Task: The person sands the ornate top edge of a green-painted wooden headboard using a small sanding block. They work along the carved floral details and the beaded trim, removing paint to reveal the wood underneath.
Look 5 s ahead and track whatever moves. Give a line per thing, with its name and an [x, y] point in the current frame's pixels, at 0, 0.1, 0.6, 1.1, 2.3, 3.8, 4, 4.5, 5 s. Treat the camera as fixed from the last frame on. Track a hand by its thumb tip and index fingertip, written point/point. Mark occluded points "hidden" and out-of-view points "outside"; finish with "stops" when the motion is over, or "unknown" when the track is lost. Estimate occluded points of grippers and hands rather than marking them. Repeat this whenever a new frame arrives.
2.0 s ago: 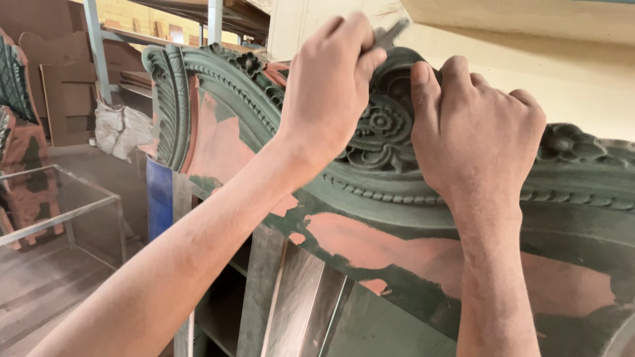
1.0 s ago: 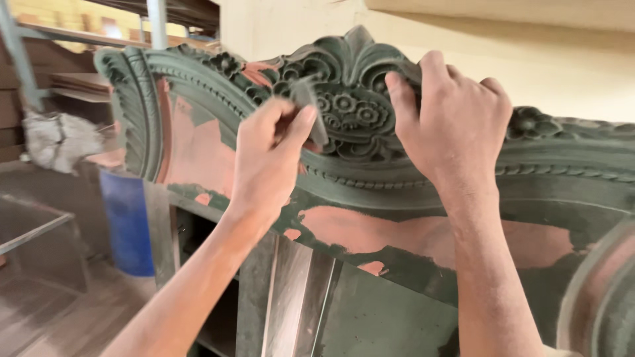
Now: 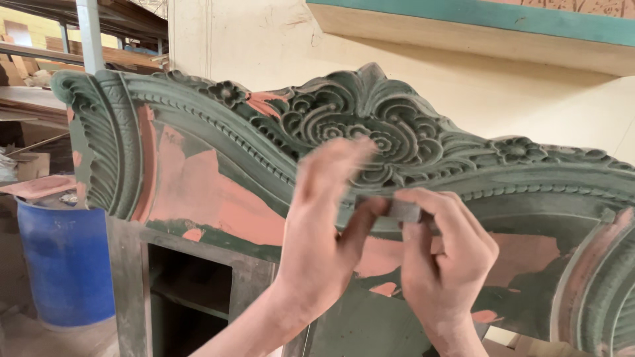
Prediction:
small gray folded sandpaper: [403, 210] [402, 209] [353, 186] hidden [333, 70] [320, 68] [326, 78] [400, 91] [336, 116]
left hand: [378, 203]/[363, 155] [387, 224]/[388, 196] [355, 208]/[359, 233] [322, 103]/[321, 125] [292, 67]/[300, 60] [293, 75]/[305, 72] [296, 79]/[306, 76] [308, 75]/[308, 82] [310, 76]/[312, 81]
right hand: [413, 214]/[406, 190] [415, 212]/[410, 187] [354, 227]/[367, 179] [371, 135]/[375, 101] [329, 111]/[334, 78] [325, 96]/[332, 63] [335, 115]/[341, 76] [382, 121]/[399, 86] [336, 144]/[338, 114]

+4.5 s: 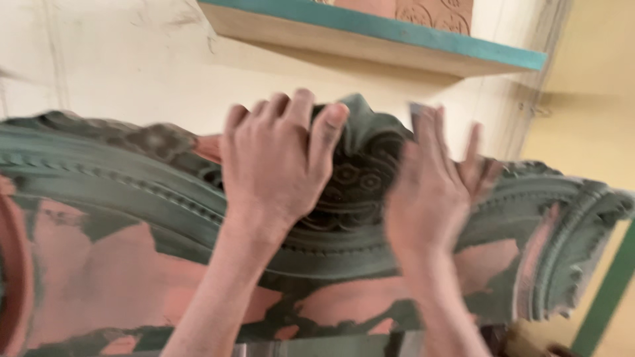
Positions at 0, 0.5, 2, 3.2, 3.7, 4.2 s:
small gray folded sandpaper: [418, 115] [348, 146] [572, 160] hidden [426, 222] hidden
left hand: [340, 106]/[306, 106] [351, 108]/[313, 106] [459, 248]/[447, 185] [456, 308]/[437, 249] [488, 325]/[464, 261] outside/[456, 336]
right hand: [400, 147]/[413, 109] [351, 180]/[351, 144] [545, 188]/[565, 157] [516, 207]/[540, 180] [444, 239]/[469, 207] [452, 237]/[462, 203]

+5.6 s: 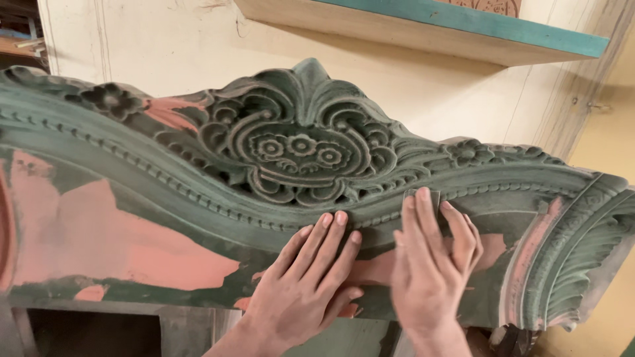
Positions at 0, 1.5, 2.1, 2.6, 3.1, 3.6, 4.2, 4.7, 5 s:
small gray folded sandpaper: [420, 203] [496, 177] [448, 154] [430, 169] [411, 185] [391, 203] [351, 181] [316, 187] [315, 186]
left hand: [356, 287]/[351, 234] [374, 248]/[364, 204] [377, 251]/[364, 207] [383, 250]/[370, 206] [384, 248]/[376, 206] [364, 256]/[363, 216] [348, 265]/[346, 228] [342, 267]/[343, 231] [336, 268]/[339, 232]
right hand: [397, 228]/[409, 199] [496, 194]/[496, 186] [456, 168]/[441, 169] [454, 178]/[441, 169] [444, 189]/[441, 182] [399, 217]/[396, 204] [368, 192]/[354, 180] [339, 221]/[318, 188] [334, 226]/[315, 187]

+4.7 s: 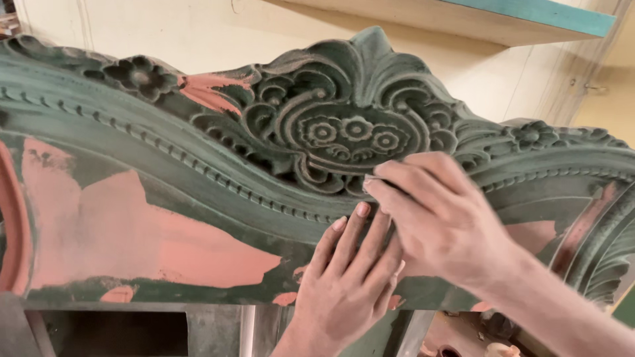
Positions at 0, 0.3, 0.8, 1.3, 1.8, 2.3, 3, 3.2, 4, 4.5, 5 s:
small gray folded sandpaper: [369, 180] [366, 180] [367, 190] [364, 187] [367, 190] [355, 197] [377, 183] [375, 185] [390, 248] [402, 193] [397, 185]
left hand: [395, 265]/[396, 228] [386, 267]/[389, 229] [384, 262]/[385, 227] [374, 265]/[373, 223] [372, 252]/[367, 222] [383, 259]/[366, 228] [376, 254]/[361, 221] [375, 255]/[361, 219] [385, 267]/[378, 240] [397, 202]/[394, 191] [394, 190]/[391, 186]
right hand: [395, 217]/[376, 182] [388, 223]/[370, 181] [385, 242]/[374, 186] [379, 220]/[376, 182] [380, 241]/[369, 194] [379, 246]/[366, 200] [400, 203]/[384, 185] [394, 236]/[387, 192] [406, 264]/[399, 250] [475, 107]/[476, 109] [467, 111]/[470, 132]

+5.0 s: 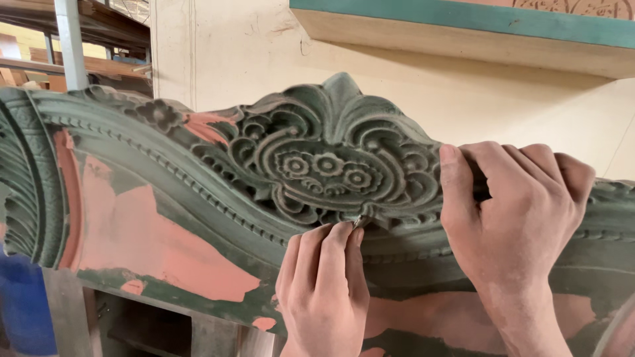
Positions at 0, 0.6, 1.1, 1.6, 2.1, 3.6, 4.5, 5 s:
small gray folded sandpaper: [355, 222] [365, 213] [330, 235] [329, 226] [327, 217] hidden [360, 239] [352, 227]
left hand: [355, 227]/[345, 222] [363, 220]/[359, 209] [326, 241]/[319, 231] [336, 255]/[345, 226] [335, 220]/[320, 239] [370, 235]/[362, 251] [350, 210]/[346, 246] [409, 260]/[397, 268]
right hand: [450, 149]/[462, 172] [451, 162]/[460, 176] [448, 164]/[462, 172] [442, 164]/[457, 161] [441, 169]/[458, 165] [443, 167]/[464, 153] [445, 182]/[473, 155] [437, 179]/[468, 153]

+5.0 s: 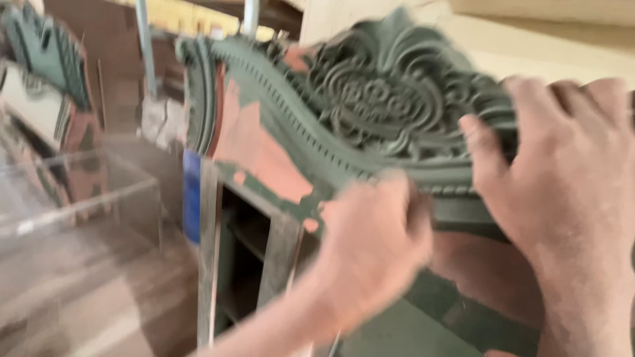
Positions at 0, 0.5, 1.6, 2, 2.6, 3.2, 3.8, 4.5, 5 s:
small gray folded sandpaper: [373, 159] [365, 141] hidden hidden hidden hidden [317, 132] [314, 120] [314, 117]
left hand: [418, 199]/[404, 205] [367, 146]/[350, 152] [350, 157]/[356, 146] [333, 150]/[341, 142] [322, 157]/[342, 131] [316, 155]/[323, 136] [314, 156]/[324, 140] [313, 144]/[315, 145] [307, 141]/[315, 140]
right hand: [469, 121]/[514, 94] [464, 127]/[508, 91] [453, 128]/[490, 93] [455, 134]/[485, 97] [460, 124]/[486, 97] [466, 130]/[498, 101] [469, 127]/[496, 99] [467, 137]/[502, 105] [455, 124]/[481, 97]

